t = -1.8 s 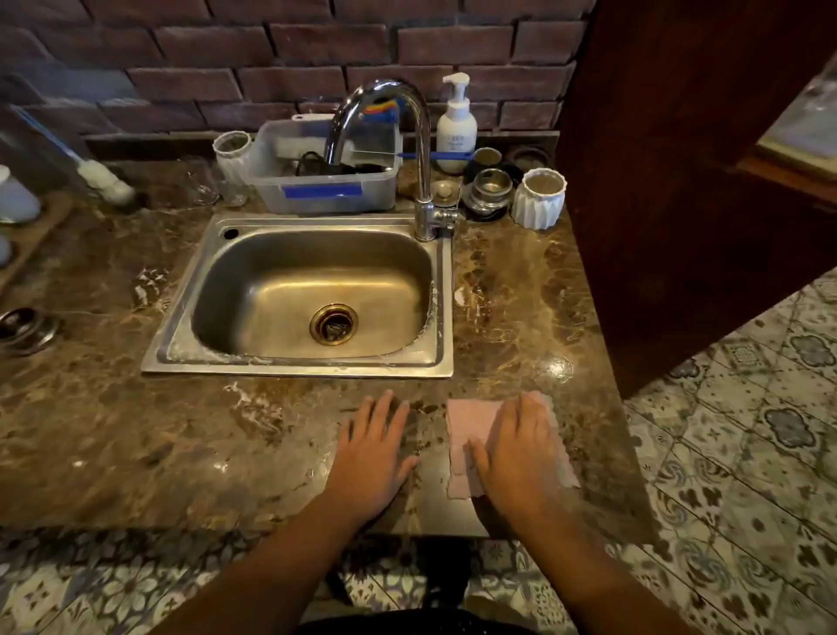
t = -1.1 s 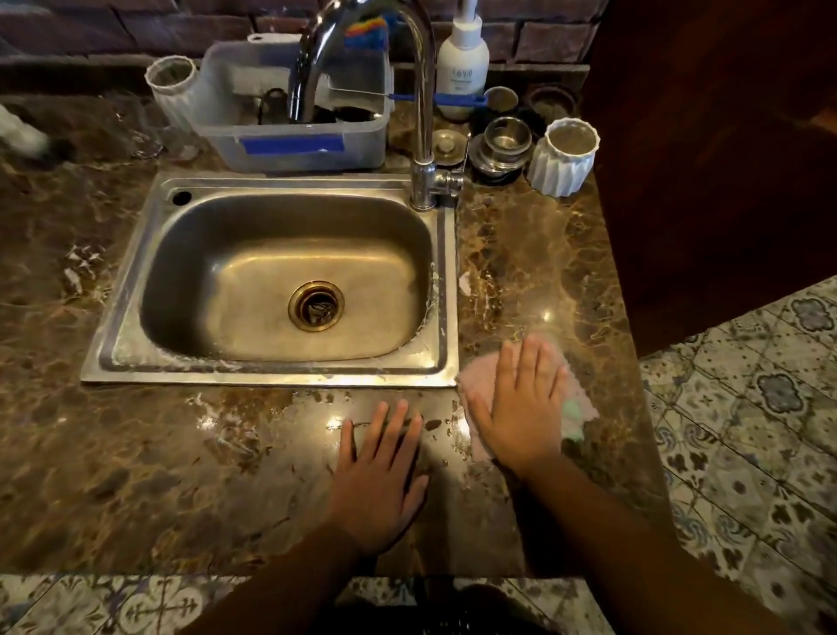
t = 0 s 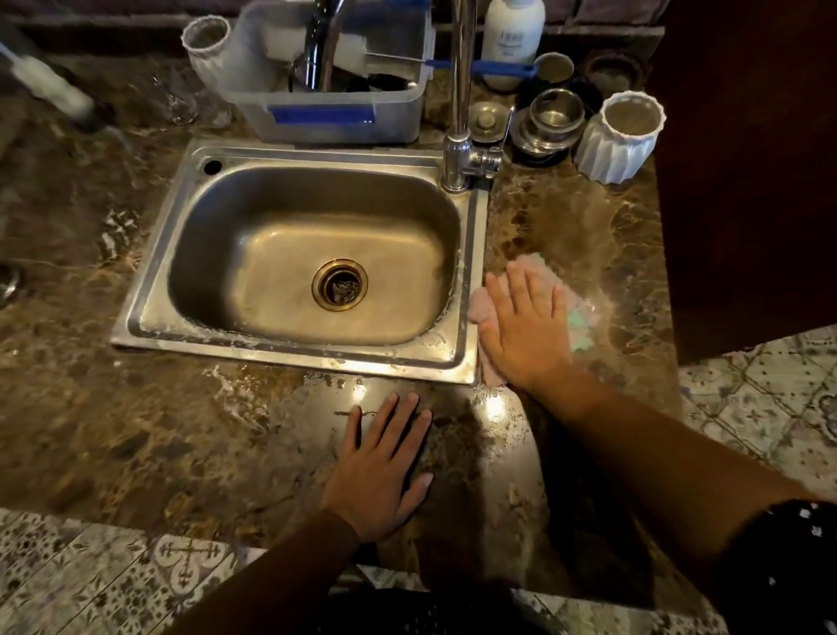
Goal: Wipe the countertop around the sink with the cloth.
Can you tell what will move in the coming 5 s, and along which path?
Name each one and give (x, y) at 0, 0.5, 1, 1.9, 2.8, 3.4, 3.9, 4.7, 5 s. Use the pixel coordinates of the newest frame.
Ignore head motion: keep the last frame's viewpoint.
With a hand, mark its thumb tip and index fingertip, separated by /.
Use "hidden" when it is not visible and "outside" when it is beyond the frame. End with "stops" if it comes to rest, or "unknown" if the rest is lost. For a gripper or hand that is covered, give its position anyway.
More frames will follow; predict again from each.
pink and green cloth: (530, 314) (503, 460) (478, 456) (305, 420) (132, 375) (213, 393) (352, 444) (189, 439) (108, 413)
left hand: (428, 473)/(422, 412) (427, 471)/(420, 409) (339, 483)/(339, 444) (176, 446)/(134, 419) (172, 445)/(120, 431) (172, 446)/(120, 429) (170, 441)/(117, 422) (84, 472)/(92, 444) outside/(26, 395)
right hand: (486, 315)/(497, 276) (450, 472)/(474, 413) (424, 475)/(446, 412) (261, 452)/(273, 387) (101, 410)/(83, 370) (185, 421)/(169, 379) (314, 478)/(318, 414) (143, 460)/(163, 406) (62, 435)/(94, 378)

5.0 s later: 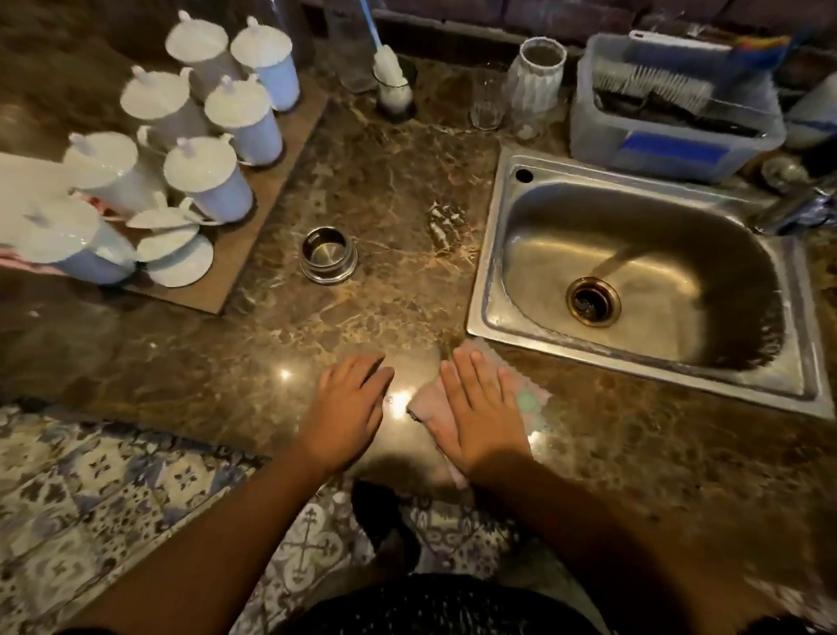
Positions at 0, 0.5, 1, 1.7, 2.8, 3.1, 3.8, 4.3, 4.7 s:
pink and green cloth: (479, 403) (426, 326) (457, 200) (445, 237) (455, 181) (438, 159) (423, 325) (445, 440) (483, 425)
left hand: (381, 399)/(386, 375) (365, 353)/(357, 309) (367, 353)/(358, 310) (364, 352)/(357, 315) (359, 352)/(356, 313) (358, 357)/(357, 313) (356, 350)/(355, 315) (378, 342)/(358, 302) (409, 356)/(406, 345)
right hand: (433, 420)/(450, 366) (388, 321)/(427, 291) (416, 194)/(452, 170) (402, 236)/(434, 204) (416, 183)/(443, 151) (413, 180)/(403, 146) (384, 346)/(393, 292) (407, 440)/(417, 393) (492, 393)/(467, 381)

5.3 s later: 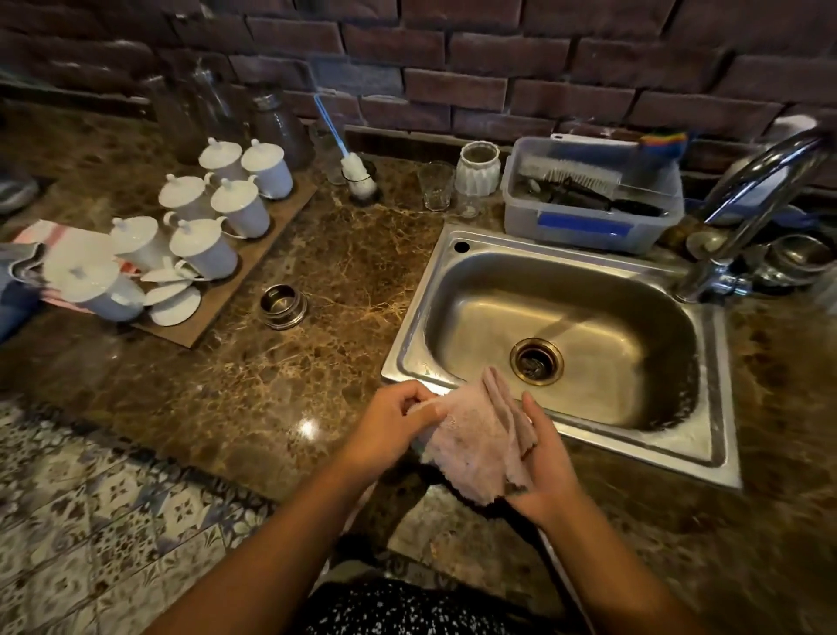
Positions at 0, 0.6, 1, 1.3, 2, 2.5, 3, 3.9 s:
pink and green cloth: (477, 439) (446, 399) (468, 409) (466, 439) (452, 378) (433, 357) (441, 295) (477, 392)
left hand: (444, 405)/(439, 416) (444, 365)/(433, 378) (481, 372)/(486, 394) (482, 376)/(487, 353) (409, 360)/(417, 353) (370, 351)/(368, 326) (372, 364)/(369, 336) (371, 354)/(368, 328)
right hand: (516, 390)/(479, 380) (492, 367)/(497, 341) (509, 365)/(456, 359) (511, 373)/(453, 366) (495, 329)/(442, 338) (408, 325)/(420, 335) (451, 259)/(446, 285) (442, 375)/(462, 392)

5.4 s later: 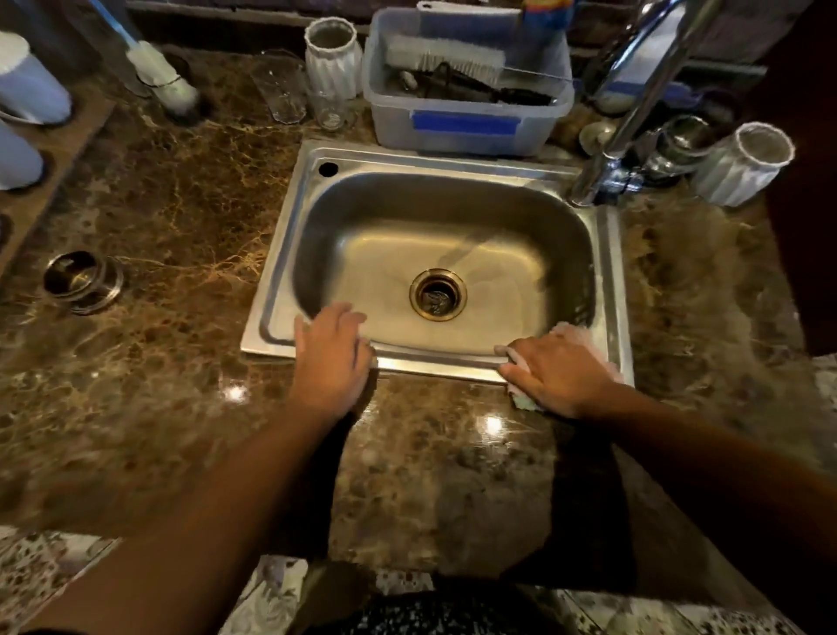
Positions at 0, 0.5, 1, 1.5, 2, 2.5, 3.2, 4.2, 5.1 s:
pink and green cloth: (560, 364) (503, 373) (601, 284) (599, 310) (599, 278) (611, 300) (439, 366) (341, 388) (294, 229)
left hand: (359, 339)/(361, 323) (410, 324)/(401, 339) (409, 325)/(405, 342) (411, 323)/(406, 343) (407, 325)/(405, 344) (412, 322)/(403, 334) (393, 335)/(400, 319) (303, 339)/(290, 321) (247, 194)/(352, 208)
right hand: (499, 359)/(508, 356) (448, 356)/(459, 360) (550, 299)/(569, 311) (548, 320)/(562, 336) (547, 288)/(569, 310) (549, 313)/(563, 317) (448, 315)/(432, 341) (384, 365)/(372, 343) (267, 231)/(247, 236)

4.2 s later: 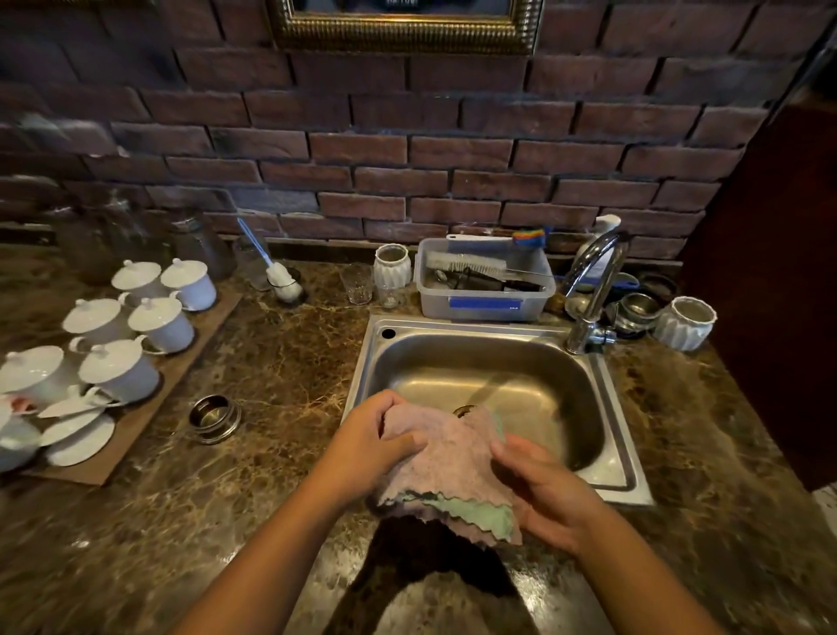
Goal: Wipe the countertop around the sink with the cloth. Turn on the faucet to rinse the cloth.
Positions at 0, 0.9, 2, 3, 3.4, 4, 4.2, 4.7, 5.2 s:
pink and green cloth: (447, 469) (433, 371) (525, 407) (537, 364) (538, 364) (529, 374) (522, 387) (509, 373) (525, 371)
left hand: (422, 437)/(414, 426) (415, 355)/(451, 360) (493, 362)/(524, 373) (508, 329)/(529, 339) (507, 332)/(531, 339) (501, 338)/(521, 348) (498, 347)/(524, 359) (487, 336)/(505, 353) (496, 337)/(519, 346)
right hand: (479, 447)/(460, 442) (425, 371)/(413, 374) (560, 357)/(547, 368) (615, 306)/(595, 322) (618, 306)/(598, 324) (616, 320)/(623, 319) (543, 346)/(541, 344) (520, 336)/(520, 340) (551, 336)/(541, 343)

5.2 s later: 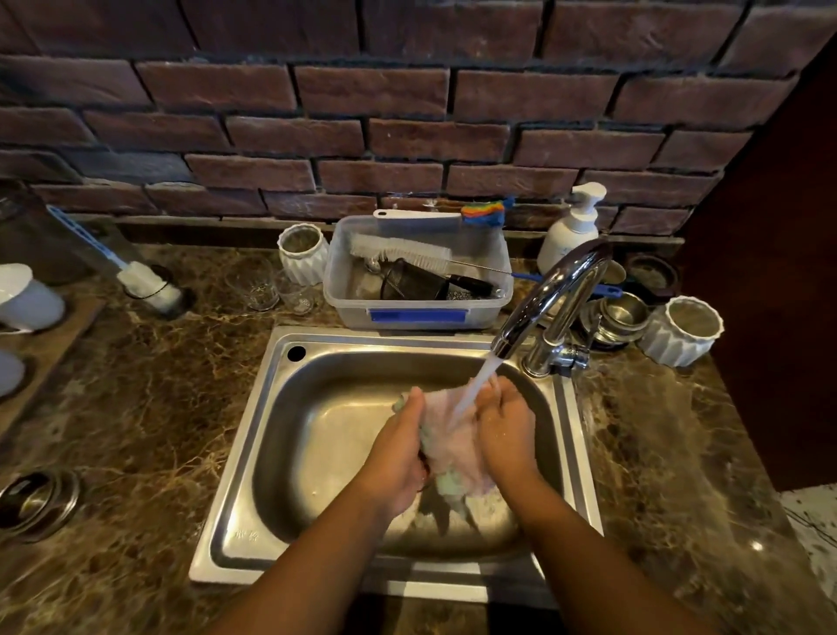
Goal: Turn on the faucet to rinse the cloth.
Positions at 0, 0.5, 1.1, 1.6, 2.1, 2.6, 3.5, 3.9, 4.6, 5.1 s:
pink and green cloth: (454, 439) (457, 429) (448, 412) (441, 410) (435, 426) (459, 445) (438, 413) (451, 436) (440, 427) (463, 459)
left hand: (414, 391)/(449, 398) (432, 400)/(463, 405) (433, 403)/(463, 404) (445, 388)/(476, 393) (415, 385)/(444, 395) (422, 400)/(459, 410) (432, 384)/(463, 382) (414, 392)/(444, 404) (410, 386)/(440, 397) (426, 401)/(457, 415)
right hand: (494, 383)/(479, 393) (466, 381)/(459, 392) (445, 383)/(442, 404) (432, 427)/(457, 436) (452, 391)/(439, 411) (493, 375)/(483, 403) (523, 455)/(540, 421) (484, 377)/(472, 396) (472, 384)/(460, 402) (489, 379)/(481, 408)

